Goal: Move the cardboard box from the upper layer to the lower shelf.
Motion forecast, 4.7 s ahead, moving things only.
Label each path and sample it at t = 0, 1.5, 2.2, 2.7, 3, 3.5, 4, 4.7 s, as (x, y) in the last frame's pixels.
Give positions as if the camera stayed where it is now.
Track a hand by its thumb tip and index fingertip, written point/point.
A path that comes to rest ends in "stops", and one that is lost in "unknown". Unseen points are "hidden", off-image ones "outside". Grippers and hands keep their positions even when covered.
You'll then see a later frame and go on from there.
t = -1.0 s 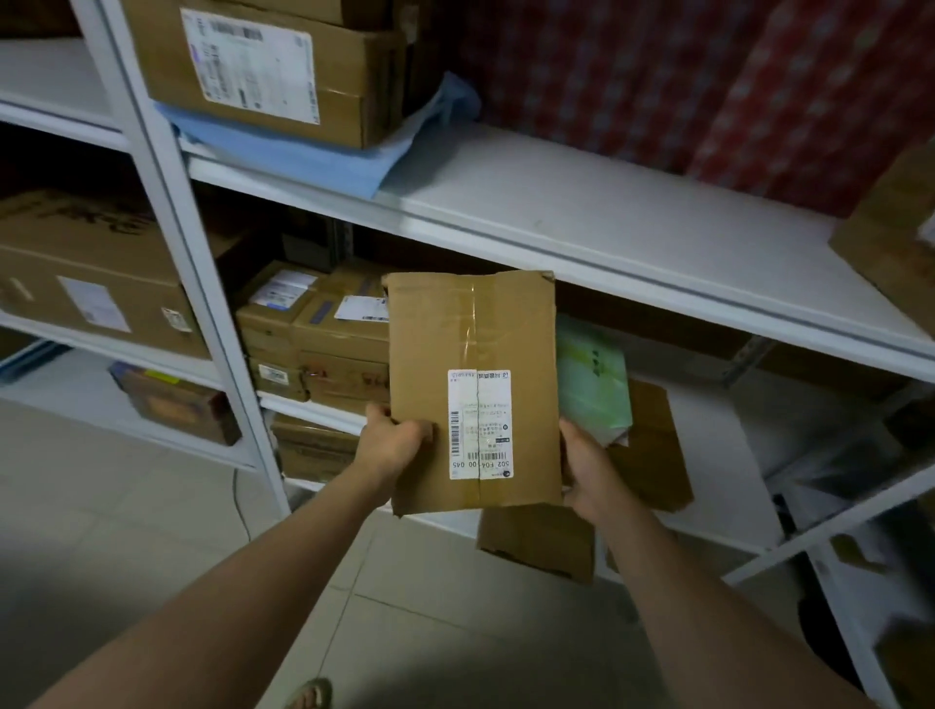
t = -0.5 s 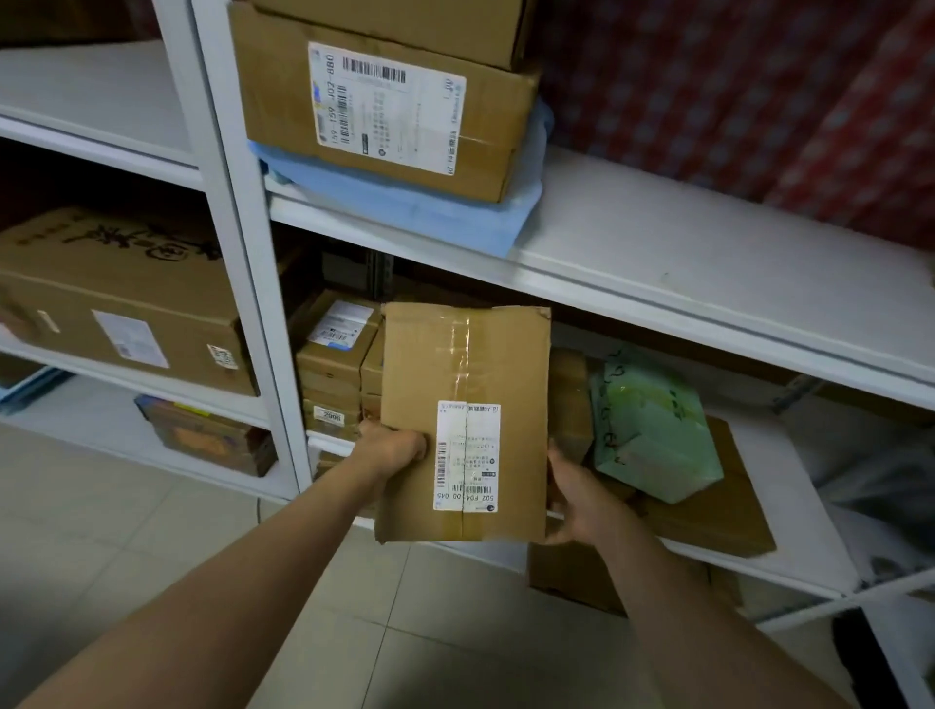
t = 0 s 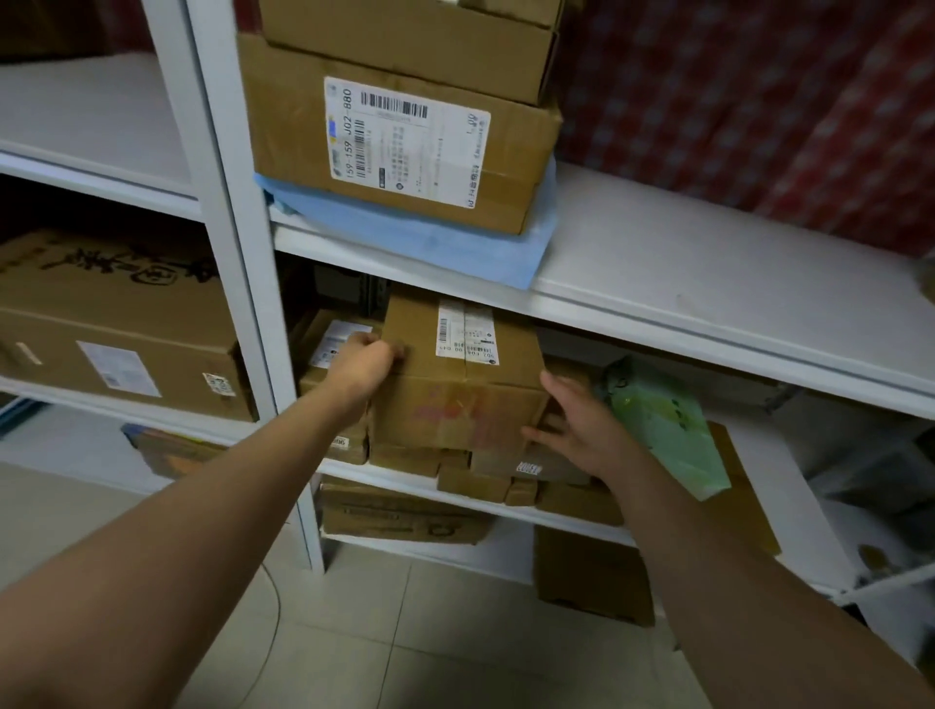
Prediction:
cardboard box with red stripe and red lettering: outside outside outside outside outside outside outside (848, 477)
left hand: (401, 343)/(389, 338) outside outside outside outside outside (891, 648)/(879, 628) (789, 481)/(788, 457)
right hand: (535, 384)/(534, 384) outside outside outside outside outside outside (893, 516)/(866, 516)

